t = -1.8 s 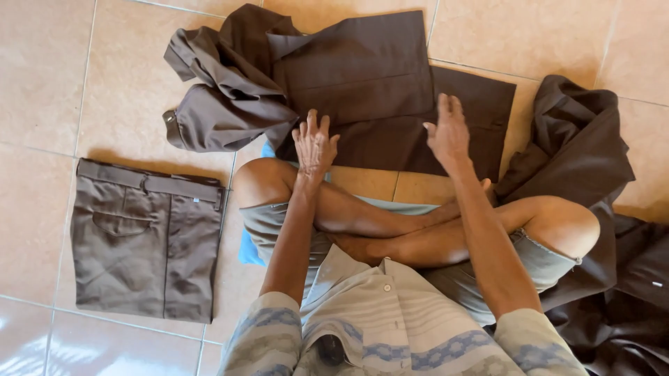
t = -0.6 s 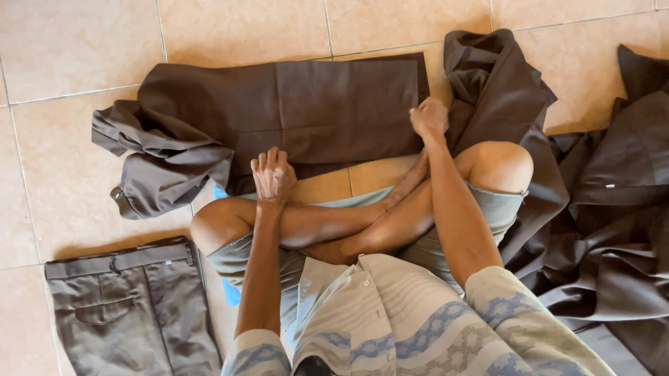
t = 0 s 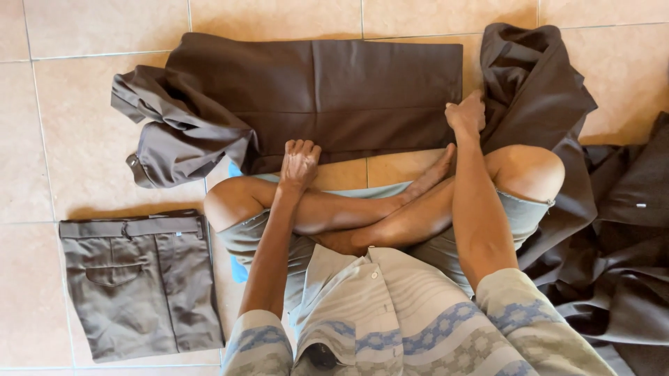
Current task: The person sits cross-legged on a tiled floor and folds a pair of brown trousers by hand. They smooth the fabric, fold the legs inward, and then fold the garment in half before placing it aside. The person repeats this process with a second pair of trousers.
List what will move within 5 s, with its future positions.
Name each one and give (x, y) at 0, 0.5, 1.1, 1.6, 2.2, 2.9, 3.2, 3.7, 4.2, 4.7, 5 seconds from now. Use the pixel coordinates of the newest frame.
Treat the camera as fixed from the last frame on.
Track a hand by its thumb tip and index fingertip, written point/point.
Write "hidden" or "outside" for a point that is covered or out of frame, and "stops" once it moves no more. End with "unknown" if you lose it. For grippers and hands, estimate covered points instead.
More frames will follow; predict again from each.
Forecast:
brown trousers: (295, 102) (306, 101) (313, 99) (318, 96) (312, 100) (313, 100) (313, 99) (267, 104) (340, 95) stops
left hand: (314, 154)/(316, 154) (327, 155)/(328, 161) (315, 144)/(299, 117) (344, 145)/(346, 144) (355, 151)/(362, 153) (354, 150)/(360, 152) (361, 162)/(362, 150) (368, 164)/(368, 160) (384, 167)/(375, 160) (256, 128)/(239, 146) (234, 126)/(229, 125)
right hand: (453, 105)/(477, 94) (477, 93)/(484, 91) (495, 98)/(503, 90) (500, 92)/(502, 89) (498, 91)/(503, 86) (512, 55)/(516, 54) (490, 59)/(494, 48) (379, 103)/(392, 105) (505, 81)/(530, 67) (347, 142)/(352, 116) (354, 148)/(349, 141)

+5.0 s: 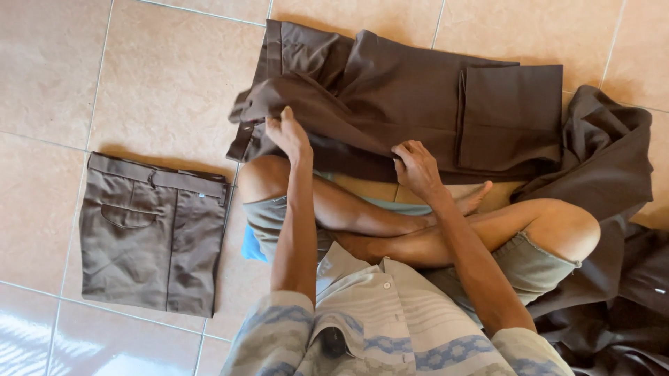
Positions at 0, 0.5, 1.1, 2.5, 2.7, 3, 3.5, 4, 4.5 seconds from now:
brown trousers: (397, 107) (402, 107) (388, 102) (375, 107) (382, 107) (384, 100) stops
left hand: (289, 110)/(284, 107) (365, 133)/(340, 104) (353, 143)/(331, 101) (380, 136)/(376, 130) (381, 140)/(374, 124) (379, 126)/(369, 111) (269, 97)/(268, 94) (279, 98)/(268, 99) (252, 86)/(246, 82)
right hand: (396, 161)/(394, 154) (423, 161)/(426, 150) (432, 144)/(434, 133) (509, 140)/(511, 147) (516, 143)/(529, 146) (452, 123)/(486, 101) (389, 149)/(410, 123) stops

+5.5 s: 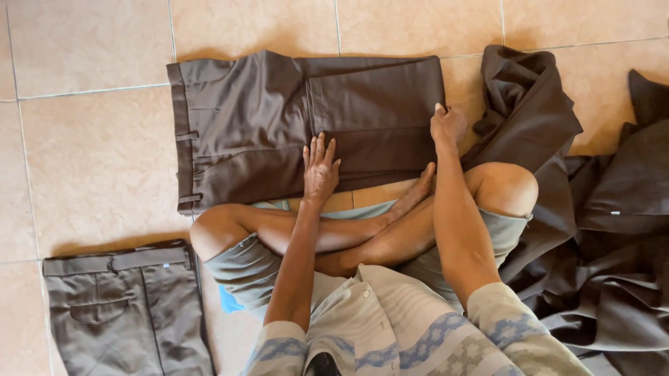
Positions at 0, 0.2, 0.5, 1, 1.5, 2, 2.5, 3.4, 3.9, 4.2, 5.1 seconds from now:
brown trousers: (305, 127) (306, 128) (309, 128) (266, 129) (268, 129) (287, 123) stops
left hand: (339, 161)/(334, 139) (334, 158)/(331, 141) (334, 159)/(331, 142) (296, 135)/(303, 131) (276, 149)/(267, 152) (258, 134)/(248, 132) (236, 161)/(215, 162) (354, 174)/(312, 147) (355, 170)/(313, 146) (355, 171)/(313, 146) (257, 164)/(215, 168)
right hand: (438, 105)/(448, 107) (430, 97)/(447, 100) (436, 106)/(454, 106) (325, 89)/(336, 82) (343, 126)/(360, 121) (382, 112)/(391, 113) (349, 145)/(361, 141) (362, 81)/(357, 77) (361, 52)/(356, 50) (359, 52)/(354, 50) (327, 136)/(340, 112)

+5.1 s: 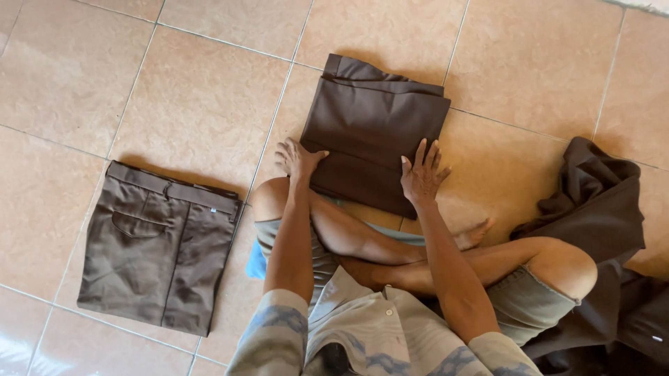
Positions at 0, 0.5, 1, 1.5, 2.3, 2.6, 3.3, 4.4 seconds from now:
brown trousers: (373, 136) (384, 132) (398, 133) (382, 111) (396, 123) (417, 138) stops
left hand: (329, 156)/(292, 144) (335, 146)/(331, 137) (403, 226)/(388, 210) (397, 213)/(392, 195) (343, 167)/(329, 161) (417, 206)/(397, 210) (335, 152)/(330, 146) (329, 151)/(319, 152)
right hand: (404, 157)/(424, 141) (364, 122)/(377, 133) (360, 134)/(372, 114) (429, 125)/(438, 112) (421, 178)/(443, 158) (451, 170)/(476, 139) (410, 187)/(435, 166) (409, 187)/(434, 164)

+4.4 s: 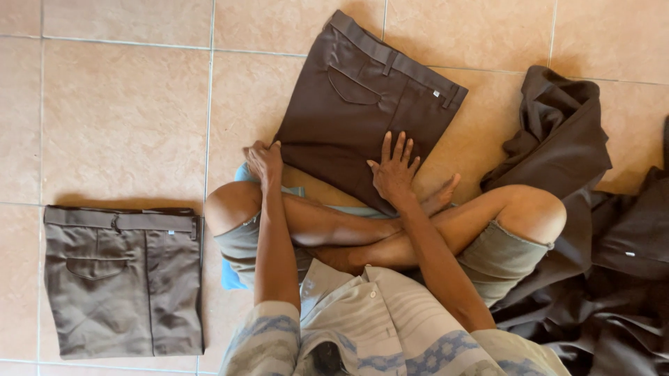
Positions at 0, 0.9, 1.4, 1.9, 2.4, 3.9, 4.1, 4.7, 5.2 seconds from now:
brown trousers: (366, 113) (345, 102) (341, 105) (345, 109) stops
left hand: (279, 144)/(269, 147) (280, 133)/(262, 123) (324, 142)/(296, 120) (334, 145)/(302, 121) (339, 141)/(302, 119) (332, 136)/(294, 114) (331, 137)/(294, 115) (319, 134)/(291, 114) (298, 129)/(268, 130)
right hand: (368, 163)/(389, 134) (370, 158)/(374, 150) (409, 145)/(419, 145) (327, 149)/(331, 119) (362, 137)/(385, 106) (395, 131)/(413, 111) (395, 130)/(413, 112) (392, 132)/(421, 130) (397, 130)/(423, 131)

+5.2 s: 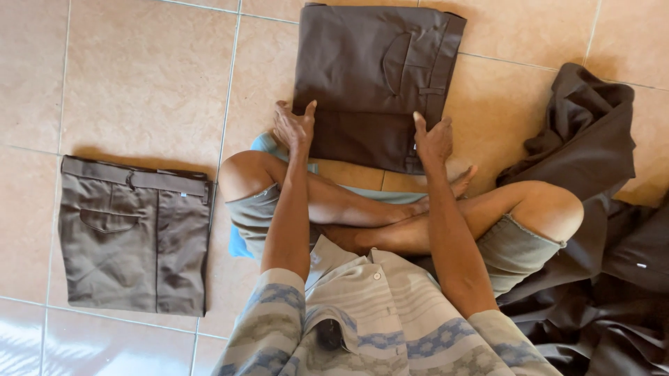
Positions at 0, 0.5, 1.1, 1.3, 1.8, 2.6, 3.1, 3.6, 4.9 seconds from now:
brown trousers: (371, 88) (374, 87) (374, 86) (375, 89) (374, 88) (151, 139) outside (30, 288) (84, 275)
left hand: (316, 104)/(285, 102) (315, 100)/(292, 106) (320, 103)/(293, 103) (322, 104)/(298, 101) (319, 103)/(302, 97) (147, 160)/(144, 165) (69, 321)/(71, 326) (105, 310)/(112, 316) (174, 139)/(129, 136)
right hand: (417, 114)/(443, 119) (421, 111)/(445, 119) (420, 114)/(443, 119) (419, 116)/(443, 116) (419, 111)/(445, 109) (274, 83)/(283, 72) (85, 197)/(84, 186) (91, 211)/(73, 187) (259, 113)/(275, 66)

